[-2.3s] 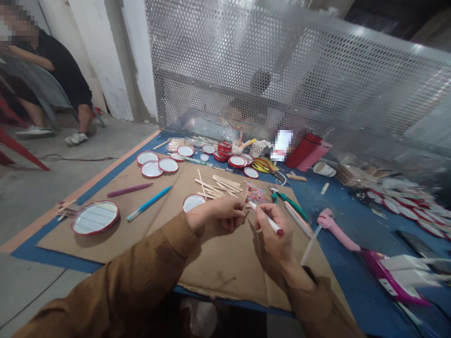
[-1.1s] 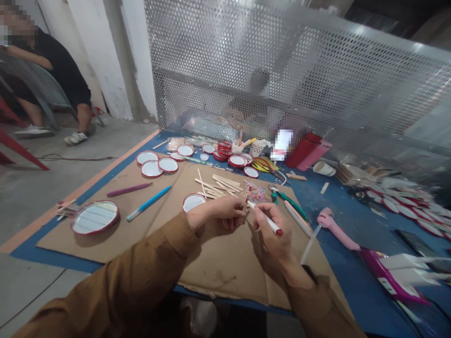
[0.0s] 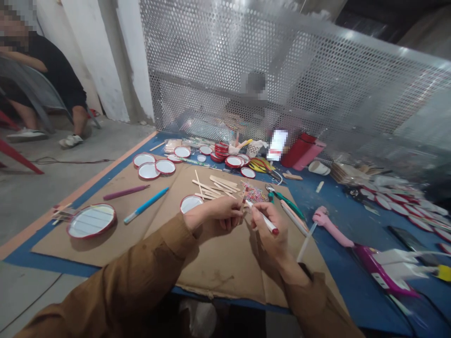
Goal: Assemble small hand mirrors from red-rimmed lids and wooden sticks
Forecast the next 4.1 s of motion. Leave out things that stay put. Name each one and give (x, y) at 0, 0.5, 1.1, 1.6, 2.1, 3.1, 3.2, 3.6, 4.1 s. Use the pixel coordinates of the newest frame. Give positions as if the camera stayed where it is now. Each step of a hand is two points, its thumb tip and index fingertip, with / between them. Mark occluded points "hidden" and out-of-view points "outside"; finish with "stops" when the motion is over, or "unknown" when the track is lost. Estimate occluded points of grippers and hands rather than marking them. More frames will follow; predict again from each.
white marker with red end: (263, 217) (283, 219) (283, 227) stops
flat wooden stick with red marks: (244, 201) (246, 205) (245, 206) (249, 213) (246, 215) (249, 217) (249, 218) (240, 228) (224, 232)
left hand: (241, 216)/(239, 222) (244, 216)/(239, 222) (247, 217)/(238, 223) (247, 217)/(244, 223) (246, 218)/(243, 227) (247, 228)/(242, 234) (246, 226)/(242, 233) (233, 256)/(237, 260) (239, 302)/(242, 258)
right hand: (254, 209)/(251, 211) (273, 214)/(271, 207) (290, 229)/(278, 221) (257, 216)/(253, 221) (248, 211)/(248, 216) (250, 209)/(253, 218) (252, 209)/(254, 217) (241, 211)/(241, 222) (223, 223)/(225, 229)

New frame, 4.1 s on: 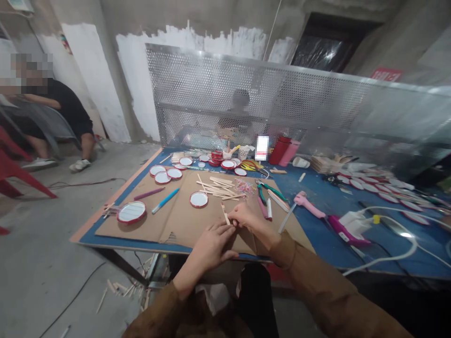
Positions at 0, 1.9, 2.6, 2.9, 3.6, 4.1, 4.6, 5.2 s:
pink hot glue gun: (307, 204) (259, 220) (240, 225) (240, 226) (239, 227) (240, 230) (242, 234) (245, 241)
left hand: (239, 256)/(239, 229) (234, 245)/(228, 239) (232, 246)/(226, 237) (233, 245)/(227, 236) (233, 245)/(227, 237) (232, 245)/(227, 238) stops
right hand: (225, 211)/(227, 216) (253, 221)/(252, 222) (235, 225)/(236, 230) unknown

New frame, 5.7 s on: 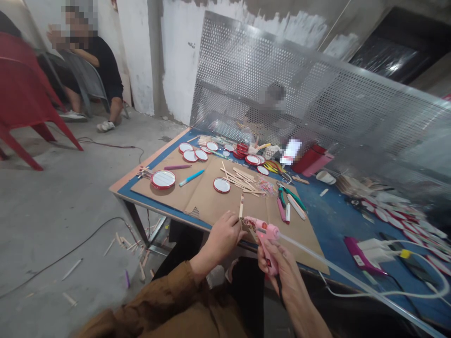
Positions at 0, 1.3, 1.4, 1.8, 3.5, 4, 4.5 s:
pink hot glue gun: (267, 238) (267, 231) (267, 230) (266, 220) hidden (321, 217) (321, 217)
small red-rimmed round lid: (221, 185) (221, 185) (221, 185) (221, 185) (221, 185) (221, 185) (229, 191)
left hand: (245, 232)/(242, 229) (244, 232)/(241, 225) (245, 232)/(241, 224) (245, 233)/(241, 225) (238, 196)/(229, 209) (217, 178)/(215, 188) (221, 185)/(218, 185)
right hand: (262, 240)/(257, 242) (264, 231)/(257, 233) (264, 230)/(257, 232) (263, 222)/(256, 224) unknown

